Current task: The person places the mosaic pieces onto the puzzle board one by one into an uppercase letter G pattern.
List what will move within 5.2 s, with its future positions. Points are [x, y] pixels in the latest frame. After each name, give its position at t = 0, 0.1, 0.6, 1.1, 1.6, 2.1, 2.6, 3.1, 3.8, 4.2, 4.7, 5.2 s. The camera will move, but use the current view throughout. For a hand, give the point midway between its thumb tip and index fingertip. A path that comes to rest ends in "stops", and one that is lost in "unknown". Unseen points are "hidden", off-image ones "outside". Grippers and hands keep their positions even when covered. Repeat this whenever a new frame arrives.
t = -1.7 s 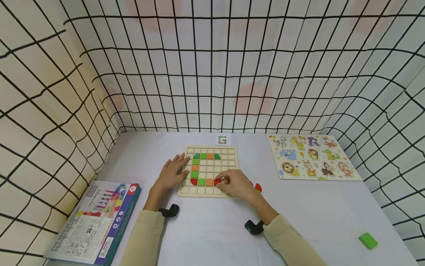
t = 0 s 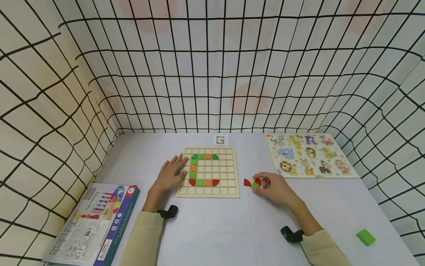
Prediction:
green square mosaic piece: [255, 185] [255, 186] [253, 186] [252, 183] [244, 175] [233, 174] [224, 175] [217, 175] stops
right hand: [257, 186] [257, 186] [257, 188] [256, 184] [249, 177] [236, 174] [227, 175] [221, 175] [220, 175] [225, 174] [241, 173] [247, 179]

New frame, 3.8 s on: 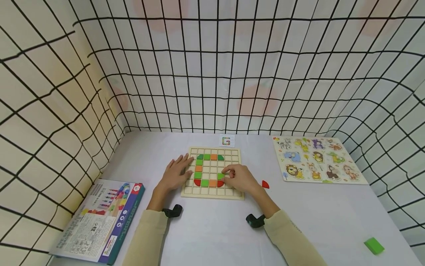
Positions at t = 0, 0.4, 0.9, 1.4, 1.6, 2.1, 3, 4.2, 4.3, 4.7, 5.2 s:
red quarter-circle mosaic piece: [251, 184] [251, 184] [251, 184] [250, 182] [250, 182] [250, 180] [234, 169] [221, 169] stops
right hand: [225, 176] [230, 175] [246, 175] [253, 181] [253, 183] [252, 181] [236, 170] [223, 169] [223, 169] [224, 169] [237, 170]

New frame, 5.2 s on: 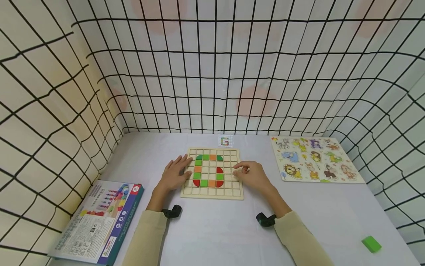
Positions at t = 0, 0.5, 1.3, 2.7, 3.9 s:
red quarter-circle mosaic piece: hidden hidden [262, 183] [255, 176] [215, 169]
right hand: [236, 170] [255, 176] [269, 183] [258, 177] [218, 169]

